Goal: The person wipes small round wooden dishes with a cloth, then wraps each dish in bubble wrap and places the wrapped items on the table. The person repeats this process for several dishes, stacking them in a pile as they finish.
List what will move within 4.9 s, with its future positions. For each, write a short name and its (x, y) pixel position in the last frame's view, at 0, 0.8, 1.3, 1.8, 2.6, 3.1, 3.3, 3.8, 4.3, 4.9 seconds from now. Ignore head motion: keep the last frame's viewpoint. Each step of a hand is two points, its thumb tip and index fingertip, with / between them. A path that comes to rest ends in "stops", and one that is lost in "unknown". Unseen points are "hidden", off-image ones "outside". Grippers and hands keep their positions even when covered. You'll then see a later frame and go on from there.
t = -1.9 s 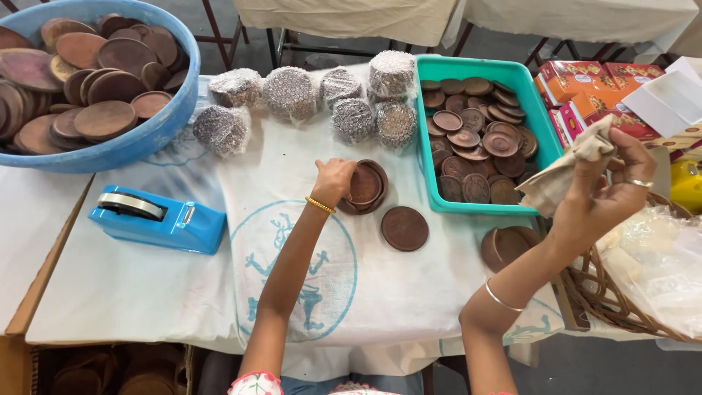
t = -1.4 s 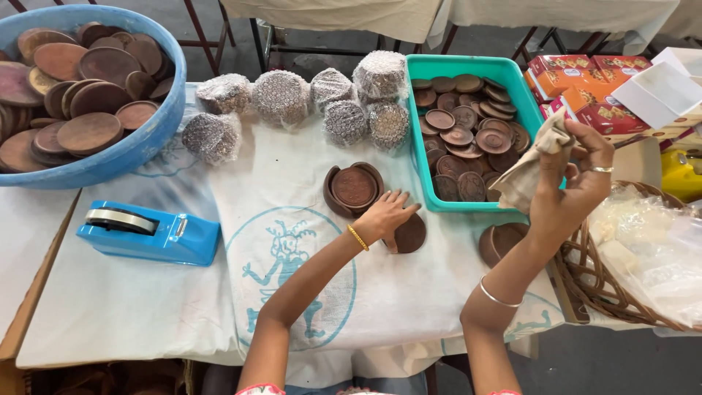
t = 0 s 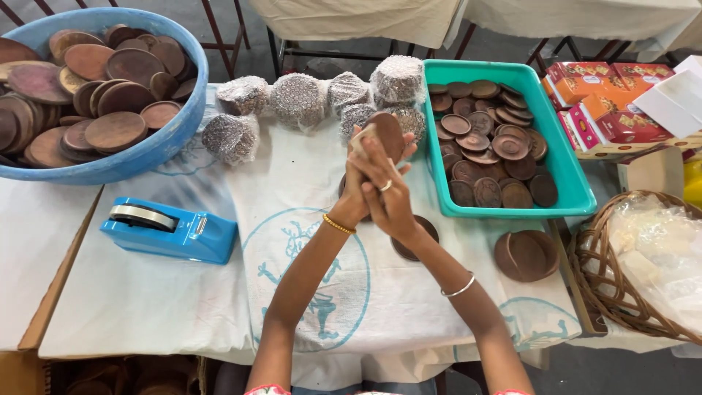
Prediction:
beige wiping cloth: (364, 143) (357, 150) (359, 148) (381, 141) (389, 134) (358, 150) (391, 133) (390, 138) stops
round wooden dish: (385, 137) (368, 157) (357, 161) (374, 169) (383, 171) (366, 170) (380, 166) (378, 165) (378, 166) (393, 171)
left hand: (350, 133)/(392, 123) (363, 140)/(391, 133) (347, 137)/(368, 128) (371, 144)/(394, 137) (377, 148)/(398, 140) (356, 146)/(382, 137) (368, 145)/(391, 136) (367, 142)/(392, 135) (367, 141)/(390, 133) (385, 152)/(398, 144)
right hand: (365, 178)/(355, 159) (367, 163)/(364, 132) (366, 170)/(371, 137) (392, 151)/(383, 124) (403, 145)/(391, 125) (369, 166)/(367, 133) (397, 146)/(400, 119) (392, 152)/(400, 123) (396, 150)/(396, 122) (406, 145)/(392, 124)

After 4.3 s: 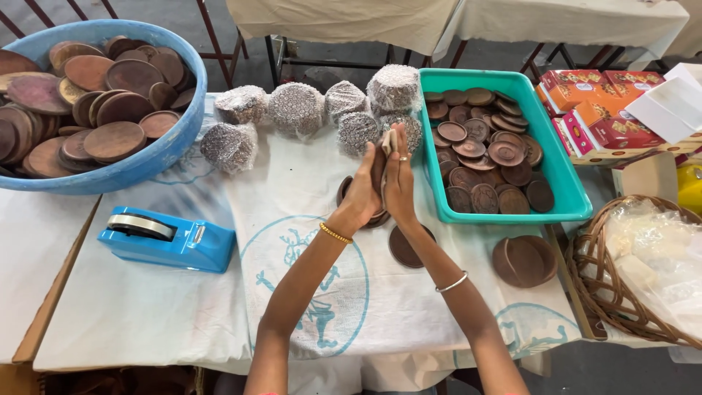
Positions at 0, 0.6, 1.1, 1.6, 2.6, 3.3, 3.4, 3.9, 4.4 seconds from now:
beige wiping cloth: (388, 144) (393, 144) (380, 144) (389, 146) (387, 150) (400, 144) (389, 149) (409, 145) (413, 170)
round wooden dish: (378, 169) (392, 174) (373, 168) (380, 173) (379, 173) (389, 170) (382, 171) (395, 170) (388, 171)
left hand: (368, 145)/(391, 136) (386, 155)/(399, 147) (358, 146)/(379, 132) (371, 148)/(392, 144) (363, 148)/(387, 132) (393, 153)/(401, 137) (374, 147)/(385, 131) (407, 166)/(411, 152) (394, 155)/(375, 142)
right hand: (397, 153)/(397, 125) (407, 148)/(393, 127) (387, 156)/(390, 131) (397, 156)/(400, 129) (391, 163)/(397, 134) (405, 154)/(410, 126) (397, 160)/(401, 132) (415, 153)/(416, 123) (424, 155)/(417, 143)

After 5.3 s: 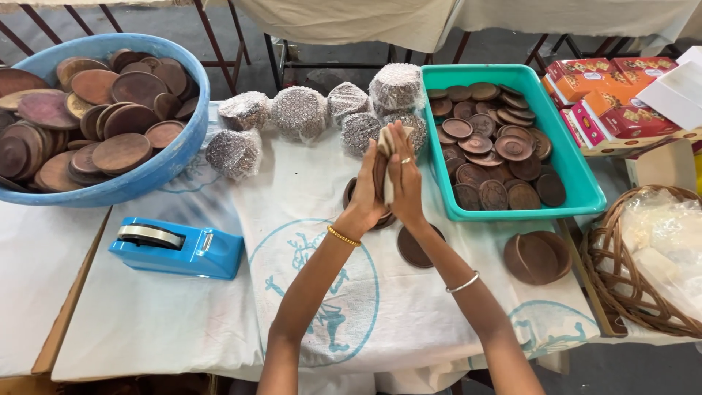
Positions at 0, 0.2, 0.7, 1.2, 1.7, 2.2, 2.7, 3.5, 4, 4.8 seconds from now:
beige wiping cloth: (387, 159) (366, 167) (353, 170) (352, 173) (388, 159) (360, 166) (369, 157) (369, 159) (382, 166) (358, 171)
round wooden dish: (380, 173) (364, 160) (358, 155) (355, 155) (381, 175) (364, 171) (364, 171) (365, 172) (372, 172) (362, 173)
left hand: (368, 144)/(394, 141) (348, 141)/(372, 133) (338, 141)/(364, 137) (334, 143)/(365, 138) (374, 150)/(394, 144) (353, 145)/(376, 136) (352, 148)/(378, 142) (353, 144)/(384, 141) (360, 144)/(388, 140) (353, 146)/(375, 141)
right hand: (397, 155)/(390, 125) (376, 175)/(378, 144) (357, 181)/(358, 148) (359, 181)/(359, 147) (396, 149)/(392, 123) (368, 175)/(367, 141) (377, 163)/(382, 138) (375, 162)/(379, 130) (387, 154)/(390, 131) (363, 179)/(370, 144)

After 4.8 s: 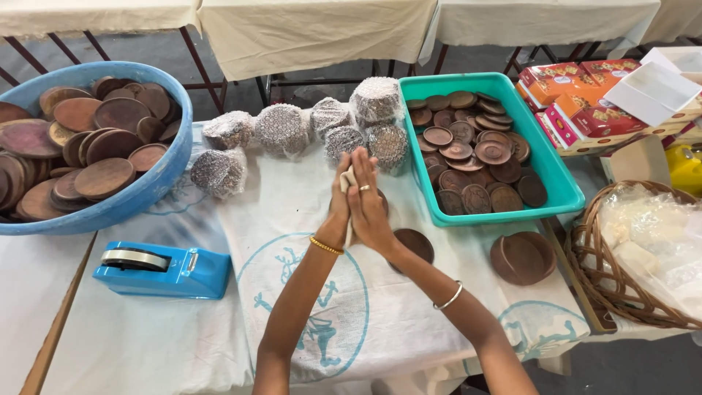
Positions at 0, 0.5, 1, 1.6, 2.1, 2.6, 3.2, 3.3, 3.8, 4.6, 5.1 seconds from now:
beige wiping cloth: (348, 180) (356, 180) (368, 178) (427, 163) (439, 161) (449, 144) (303, 200) (304, 190) (337, 166) (347, 173) (326, 163)
round wooden dish: (352, 182) (358, 184) (369, 190) (356, 189) (359, 198) (346, 201) stops
round wooden dish: (411, 250) (411, 250) (411, 250) (411, 250) (411, 250) (397, 240) (336, 170) (337, 168) (336, 183) (325, 172) (323, 173)
left hand: (343, 155)/(364, 150) (350, 160)/(374, 152) (363, 164)/(388, 158) (354, 176)/(351, 163) (360, 201)/(353, 172) (405, 259)/(404, 220) (302, 168)/(338, 142) (306, 164)/(342, 143) (333, 171)/(354, 155) (318, 163)/(339, 146) (315, 153)/(344, 145)
right hand: (353, 188)/(358, 153) (360, 180)/(363, 148) (375, 171)/(372, 141) (442, 124)/(432, 124) (451, 124)/(443, 119) (454, 136)/(474, 119) (309, 200)/(294, 180) (321, 183)/(312, 160) (346, 172)/(343, 148) (347, 186)/(340, 158) (324, 191)/(323, 157)

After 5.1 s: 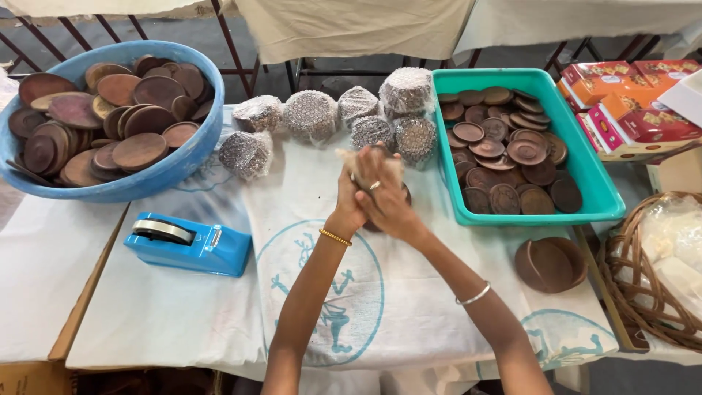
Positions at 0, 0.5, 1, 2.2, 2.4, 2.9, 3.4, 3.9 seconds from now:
beige wiping cloth: (362, 165) (362, 170) (367, 170) (380, 144) (385, 186) (385, 189) (358, 172) (384, 149)
round wooden dish: (366, 178) (370, 180) (386, 176) (365, 170) (377, 172) (370, 172) (369, 170) (378, 180)
left hand: (350, 154)/(379, 147) (353, 158)/(387, 152) (362, 156)/(395, 153) (331, 153)/(379, 148) (333, 154)/(381, 146) (335, 155)/(372, 148) (333, 155)/(380, 160) (392, 177)/(393, 169)
right hand: (357, 192)/(359, 158) (371, 182)/(366, 154) (382, 179)/(380, 161) (364, 189)/(384, 150) (348, 212)/(352, 171) (352, 210)/(360, 166) (360, 201)/(360, 163) (394, 172)/(391, 145)

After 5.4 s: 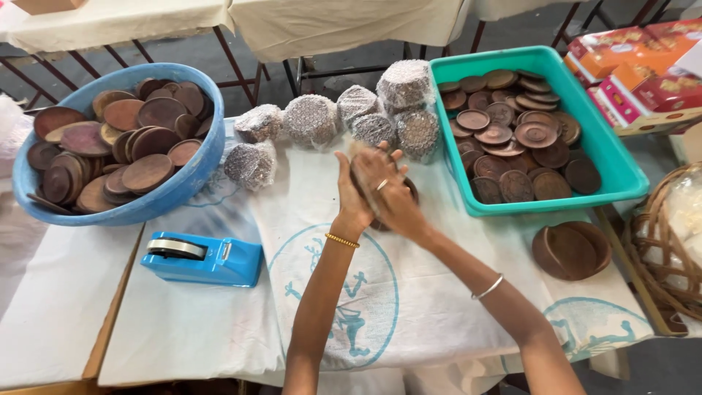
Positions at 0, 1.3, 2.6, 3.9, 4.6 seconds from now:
beige wiping cloth: (367, 162) (380, 151) (382, 154) (403, 159) (400, 155)
round wooden dish: (367, 176) (374, 177) (373, 176) (364, 177) (350, 171)
left hand: (335, 153)/(384, 145) (345, 150)/(387, 147) (339, 152)/(383, 152) (327, 154)/(364, 142) (304, 161)/(342, 133)
right hand: (371, 183)/(360, 159) (390, 169)/(382, 150) (399, 172)/(384, 151) (414, 155)/(409, 140) (412, 152)/(403, 135)

